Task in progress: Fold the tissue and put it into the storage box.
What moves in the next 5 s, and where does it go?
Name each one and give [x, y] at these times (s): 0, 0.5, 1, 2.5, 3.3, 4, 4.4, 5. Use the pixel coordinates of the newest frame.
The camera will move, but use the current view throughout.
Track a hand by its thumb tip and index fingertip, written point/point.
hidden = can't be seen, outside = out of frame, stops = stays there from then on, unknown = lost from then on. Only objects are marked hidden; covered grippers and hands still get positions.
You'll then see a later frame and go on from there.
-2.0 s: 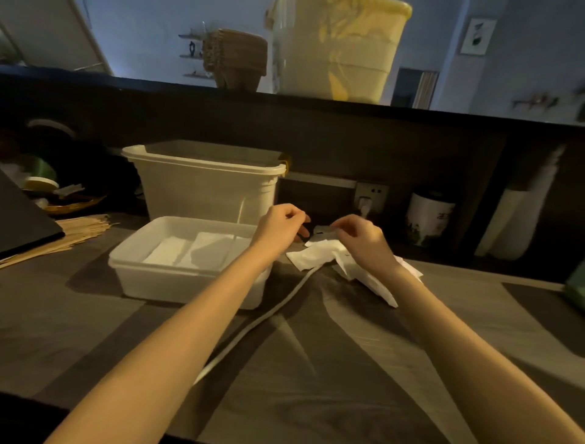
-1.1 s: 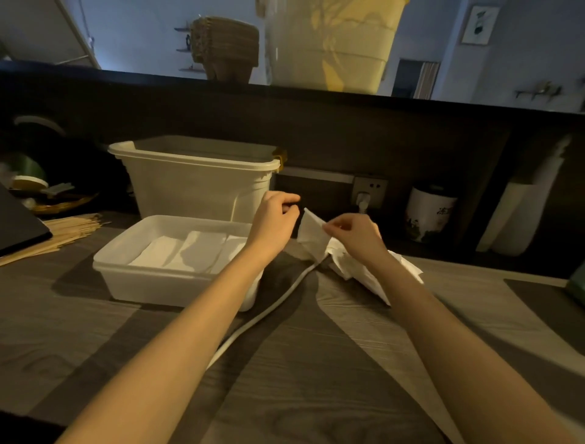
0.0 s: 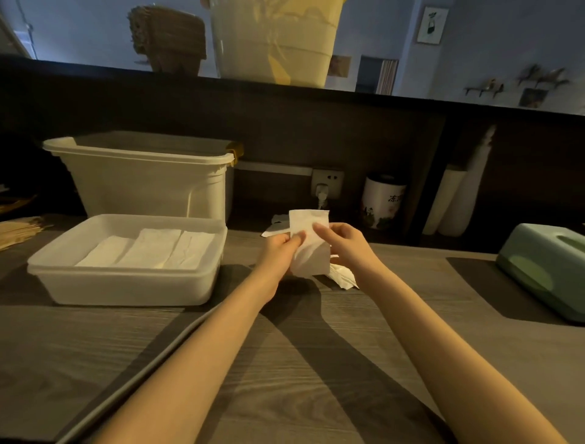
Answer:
white tissue stack: [309, 242] [307, 245] [291, 244] [285, 245] [304, 258] [295, 261] [298, 261] [304, 267]
white tissue: hidden hidden hidden [334, 227] [326, 251] [321, 253] [332, 247] [335, 252]
left hand: [304, 230]/[302, 232] [302, 230]/[299, 230] [295, 239]/[285, 231] [281, 239]/[277, 229] [313, 250]/[309, 234] [311, 252]/[300, 244] [312, 256]/[303, 242] [302, 241]/[312, 241]
right hand: [312, 224]/[319, 224] [306, 258]/[316, 237] [344, 250]/[350, 240] [350, 224]/[337, 231] [336, 246]/[326, 250] [306, 263]/[321, 232] [340, 242]/[339, 237] [341, 235]/[338, 230]

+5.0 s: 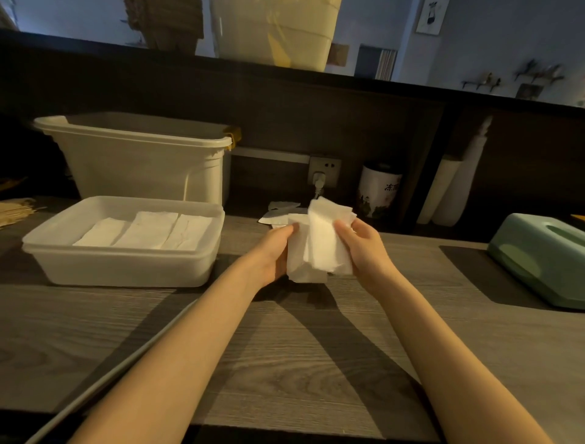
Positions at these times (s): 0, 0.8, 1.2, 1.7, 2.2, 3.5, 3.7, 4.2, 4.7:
white tissue stack: [300, 251] [311, 254] [314, 260] [313, 256] [322, 256] [286, 235] [283, 231] [298, 246] [315, 249]
white tissue: [330, 236] [321, 250] [328, 258] [349, 236] [328, 253] hidden hidden hidden hidden
white tissue: hidden hidden hidden hidden hidden [332, 242] [339, 225] [324, 242] [317, 245]
left hand: [298, 225]/[307, 226] [310, 229]/[321, 227] [313, 233]/[328, 232] [307, 230]/[319, 234] [329, 244]/[326, 234] [277, 225]/[273, 222] [275, 221]/[270, 219] [302, 225]/[307, 227] [313, 233]/[315, 229]
right hand: [336, 219]/[334, 216] [330, 226]/[339, 215] [328, 226]/[331, 221] [351, 206]/[345, 210] [338, 220]/[339, 218] [347, 236]/[347, 234] [356, 214]/[352, 217] [341, 213]/[332, 219] [341, 218]/[338, 218]

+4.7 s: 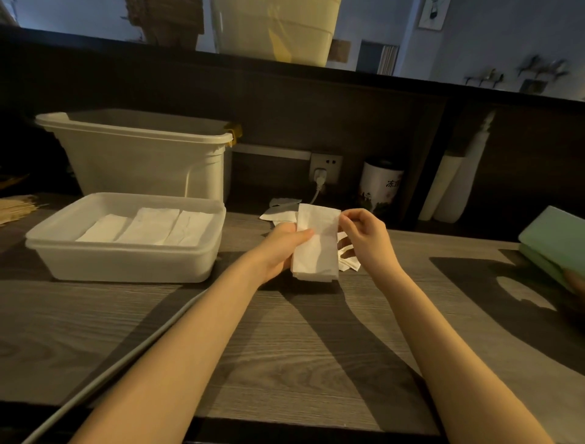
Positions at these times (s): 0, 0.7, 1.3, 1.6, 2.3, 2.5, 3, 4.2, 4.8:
white tissue stack: [315, 245] [279, 226] [286, 229] [293, 238] [316, 249] [321, 255] [322, 259] [287, 225] [285, 226]
white tissue: hidden [322, 239] [338, 224] [320, 234] [322, 243] [326, 250] [325, 256] hidden hidden
left hand: [314, 230]/[315, 226] [272, 213]/[268, 213] [281, 217]/[275, 218] [296, 221]/[302, 221] [318, 235]/[319, 232] [327, 241]/[325, 237] [325, 245]/[323, 240] [282, 217]/[278, 220] [279, 216]/[276, 217]
right hand: [342, 214]/[338, 214] [321, 250]/[314, 227] [346, 206]/[345, 205] [327, 218]/[331, 209] [332, 215]/[336, 208] [334, 215]/[333, 219] [331, 218]/[332, 221] [335, 254]/[337, 238] [353, 229]/[353, 225]

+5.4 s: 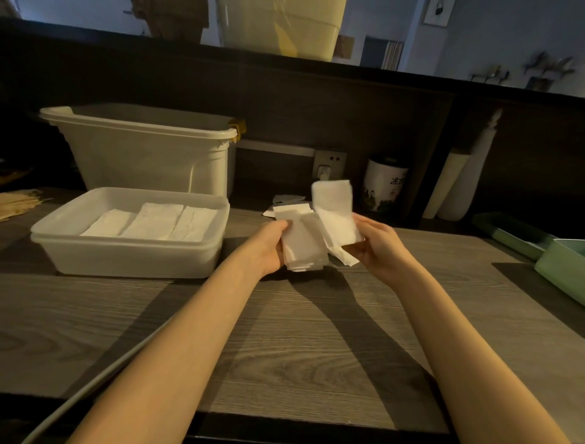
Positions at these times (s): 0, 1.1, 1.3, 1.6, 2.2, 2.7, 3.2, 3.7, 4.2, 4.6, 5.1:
white tissue stack: [301, 239] [318, 242] [315, 241] [309, 238] [295, 225] [288, 228] [308, 241] [313, 236] [308, 238] [320, 239] [300, 226]
white tissue: [335, 212] [319, 235] [315, 235] [310, 231] hidden hidden hidden hidden hidden hidden hidden
white tissue: hidden hidden hidden hidden [341, 234] [338, 227] [326, 201] [321, 229] [335, 213] [323, 236] hidden
left hand: [293, 224]/[296, 223] [316, 229]/[310, 225] [312, 226]/[306, 224] [311, 232]/[302, 226] [291, 217]/[284, 216] [283, 217]/[278, 218] [295, 222]/[302, 224] [310, 223]/[309, 217] [302, 219]/[315, 218] [319, 219]/[323, 222] [297, 220]/[292, 214]
right hand: [350, 221]/[339, 213] [327, 222]/[338, 209] [324, 221]/[336, 208] [310, 226]/[332, 203] [333, 251]/[342, 238] [360, 223]/[361, 219] [347, 205]/[344, 193] [333, 216]/[339, 210] [346, 206]/[345, 207] [335, 221]/[339, 212] [368, 227]/[367, 222]

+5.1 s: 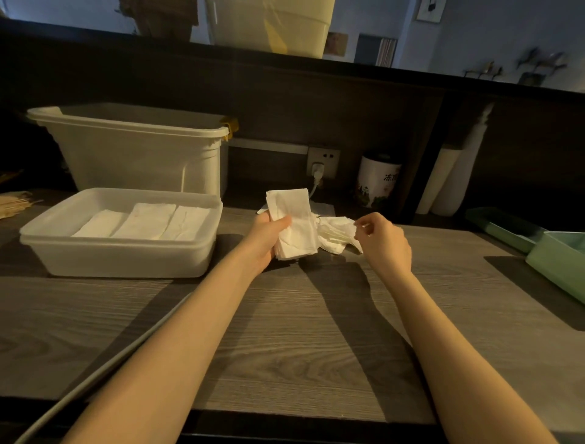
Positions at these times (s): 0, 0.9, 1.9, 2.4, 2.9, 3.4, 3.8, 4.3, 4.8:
white tissue stack: [293, 223] [288, 228] [300, 238] [313, 238] [311, 231] [313, 233] [308, 233] [318, 237] [319, 237]
white tissue: [339, 230] [346, 219] [327, 242] [324, 230] [316, 227] [318, 228] [341, 205] [320, 231] [320, 232]
left hand: [290, 218]/[285, 212] [284, 220]/[278, 215] [310, 226]/[310, 216] [303, 209]/[316, 216] [309, 224]/[308, 212] [305, 222]/[311, 218] [294, 218]/[304, 217] [322, 218]/[322, 218] [318, 226]/[313, 219]
right hand: [361, 223]/[360, 218] [364, 209]/[362, 210] [323, 228]/[328, 218] [326, 215]/[334, 200] [329, 213]/[342, 203] [328, 213]/[334, 214] [348, 195]/[349, 196] [327, 216]/[335, 204] [324, 218]/[340, 203]

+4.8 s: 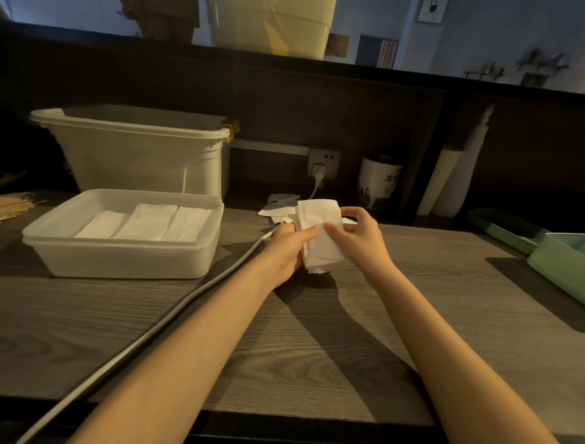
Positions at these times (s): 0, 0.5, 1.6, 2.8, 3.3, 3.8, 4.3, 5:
white tissue stack: [320, 238] [320, 238] [284, 220] [282, 223] [296, 227] [288, 223] [296, 229] [295, 226]
white tissue: hidden hidden [335, 235] [330, 202] [312, 220] [315, 229] [325, 210] [296, 223]
left hand: [319, 227]/[314, 220] [318, 229]/[320, 225] [288, 218]/[279, 212] [286, 219]/[274, 211] [287, 205]/[293, 212] [292, 215]/[284, 208] [287, 223]/[290, 220] [293, 220]/[287, 212]
right hand: [325, 219]/[341, 203] [331, 210]/[330, 209] [346, 233]/[349, 222] [340, 205]/[337, 199] [324, 210]/[324, 202] [346, 193]/[330, 214] [329, 206]/[325, 210] [333, 208]/[329, 211]

